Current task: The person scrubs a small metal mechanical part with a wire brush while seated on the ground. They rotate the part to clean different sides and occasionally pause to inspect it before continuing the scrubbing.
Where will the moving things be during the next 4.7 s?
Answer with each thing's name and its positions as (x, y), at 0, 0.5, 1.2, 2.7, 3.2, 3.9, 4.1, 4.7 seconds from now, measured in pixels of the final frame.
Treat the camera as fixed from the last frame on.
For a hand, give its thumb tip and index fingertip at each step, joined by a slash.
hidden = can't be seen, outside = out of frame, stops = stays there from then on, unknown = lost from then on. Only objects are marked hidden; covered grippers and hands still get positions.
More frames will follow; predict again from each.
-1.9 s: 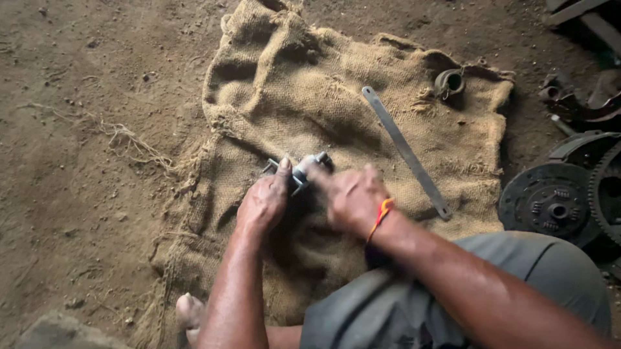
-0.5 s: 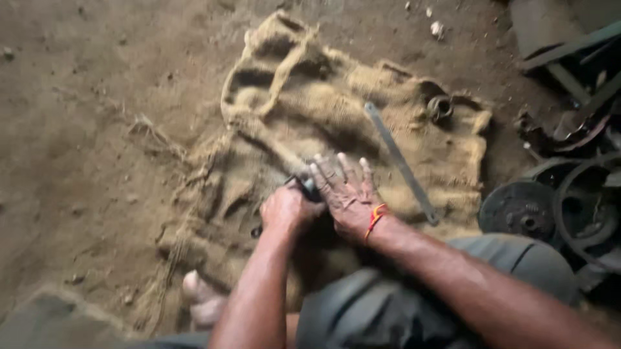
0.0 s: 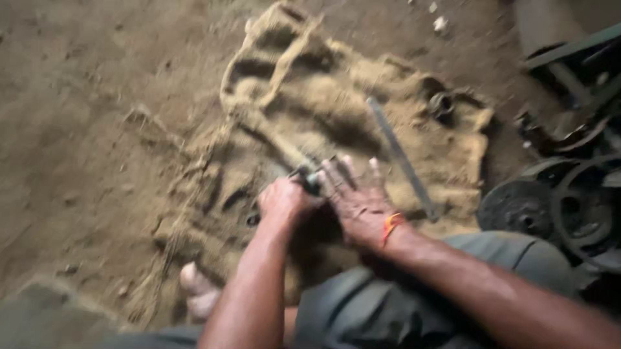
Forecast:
left hand: (328, 197)/(304, 187) (325, 201)/(303, 192) (311, 198)/(306, 191) (322, 200)/(309, 193) (321, 203)/(307, 196) (326, 200)/(310, 190) (327, 203)/(309, 193) (304, 185)/(302, 183)
right hand: (348, 230)/(323, 174) (338, 214)/(316, 165) (338, 212)/(317, 170) (334, 211)/(317, 168) (333, 208)/(316, 165) (340, 211)/(321, 169) (339, 197)/(320, 156) (352, 209)/(331, 162)

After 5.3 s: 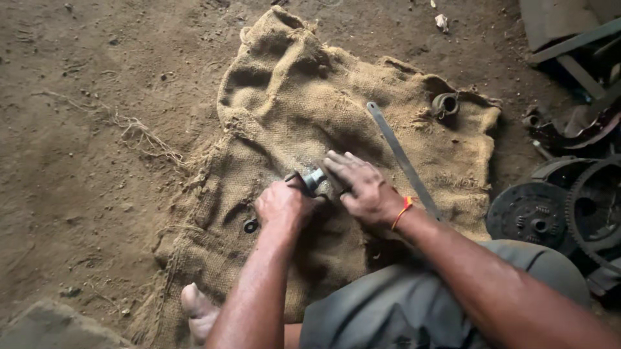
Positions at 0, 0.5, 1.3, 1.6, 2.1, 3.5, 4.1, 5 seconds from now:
small piece of sandpaper: (335, 180) (333, 173) (331, 162) hidden hidden (336, 168) (326, 165) hidden
left hand: (326, 201)/(299, 194) (307, 190)/(298, 189) (300, 181)/(297, 185) (311, 192)/(299, 189) (313, 192)/(300, 189) (310, 187)/(298, 187) (323, 197)/(300, 190) (316, 189)/(297, 185)
right hand: (345, 196)/(325, 156) (349, 216)/(323, 167) (343, 195)/(318, 161) (339, 202)/(317, 163) (345, 202)/(318, 162) (343, 218)/(323, 166) (338, 208)/(314, 164) (338, 208)/(317, 159)

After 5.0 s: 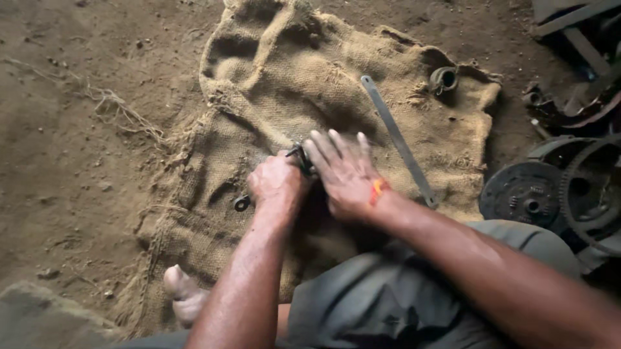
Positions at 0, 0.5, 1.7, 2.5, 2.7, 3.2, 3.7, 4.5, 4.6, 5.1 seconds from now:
left hand: (310, 173)/(291, 168) (304, 169)/(293, 167) (300, 168)/(297, 166) (316, 177)/(291, 167) (314, 175)/(299, 170) (298, 157)/(294, 165) (294, 161)/(295, 162) (299, 170)/(295, 171) (306, 168)/(297, 168) (293, 167)/(290, 164)
right hand: (333, 192)/(311, 141) (341, 193)/(315, 143) (352, 196)/(324, 146) (344, 203)/(322, 141) (337, 196)/(319, 134) (336, 218)/(314, 153) (335, 206)/(318, 147) (348, 208)/(312, 151) (343, 193)/(308, 141) (338, 192)/(335, 139)

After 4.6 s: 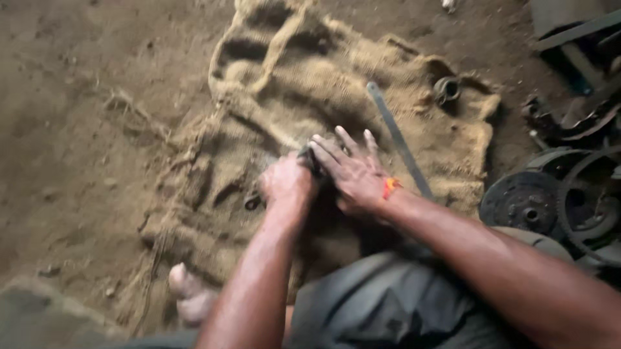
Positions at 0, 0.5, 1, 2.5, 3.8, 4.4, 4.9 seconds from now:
metal cylinder part with flange and pushrod: (309, 160) (313, 165) (320, 167) (315, 173) stops
small piece of sandpaper: hidden hidden (352, 151) hidden (335, 163) stops
left hand: (309, 171)/(300, 170) (296, 169)/(293, 166) (301, 168)/(290, 144) (310, 192)/(296, 163) (302, 191)/(292, 163) (309, 196)/(297, 164) (299, 192)/(293, 165)
right hand: (345, 196)/(313, 144) (341, 195)/(339, 143) (354, 153)/(345, 131) (345, 214)/(332, 155) (351, 218)/(323, 162) (351, 213)/(319, 154) (357, 219)/(327, 162)

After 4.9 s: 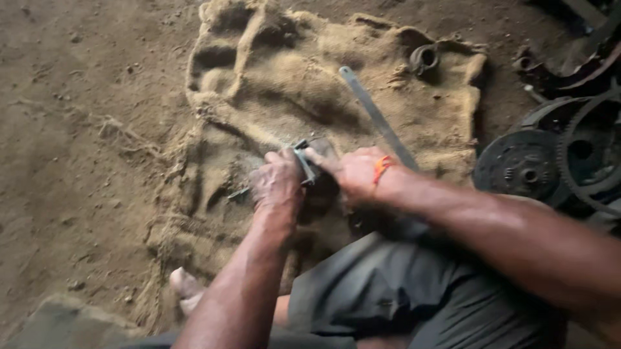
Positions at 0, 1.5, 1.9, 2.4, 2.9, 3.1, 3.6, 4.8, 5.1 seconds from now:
metal cylinder part with flange and pushrod: (304, 165) (304, 163) (303, 158) (300, 158) (297, 152) (295, 154) (294, 159) (296, 152) (289, 144)
small piece of sandpaper: (322, 150) (329, 141) (333, 142) (335, 140) (334, 139) (337, 135) (344, 120) (344, 120) hidden
left hand: (293, 183)/(282, 158) (300, 187)/(281, 157) (298, 181)/(283, 151) (295, 177)/(281, 156) (289, 160)/(276, 154) (300, 170)/(276, 170) (305, 169)/(286, 170) (288, 155)/(278, 148) (235, 147)/(209, 150)
right hand: (348, 202)/(312, 151) (337, 191)/(313, 134) (342, 195)/(319, 136) (339, 189)/(317, 132) (340, 197)/(322, 138) (338, 189)/(327, 130) (328, 188)/(296, 141) (305, 162)/(304, 142) (308, 156)/(303, 135)

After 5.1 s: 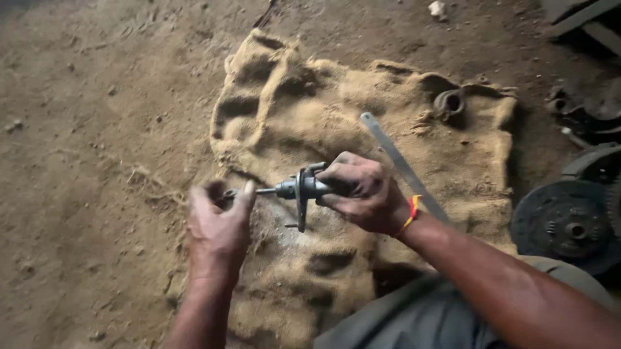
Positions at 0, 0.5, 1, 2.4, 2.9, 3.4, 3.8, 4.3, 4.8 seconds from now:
metal cylinder part with flange and pushrod: (303, 188) (305, 187) (304, 188) (292, 192) (295, 191) (297, 187) (290, 184) stops
left hand: (248, 190)/(222, 191) (284, 186)/(304, 192) (288, 189)/(295, 193) (274, 181)/(286, 189) (269, 179)/(295, 187) (273, 180)/(295, 188) (270, 183)/(287, 185) (276, 185)/(282, 186) (286, 185)/(289, 183)
right hand: (324, 201)/(318, 179) (318, 201)/(321, 180) (328, 170)/(321, 177) (317, 181)/(308, 183) (318, 197)/(308, 179) (313, 194)/(307, 177) (322, 184)/(314, 168) stops

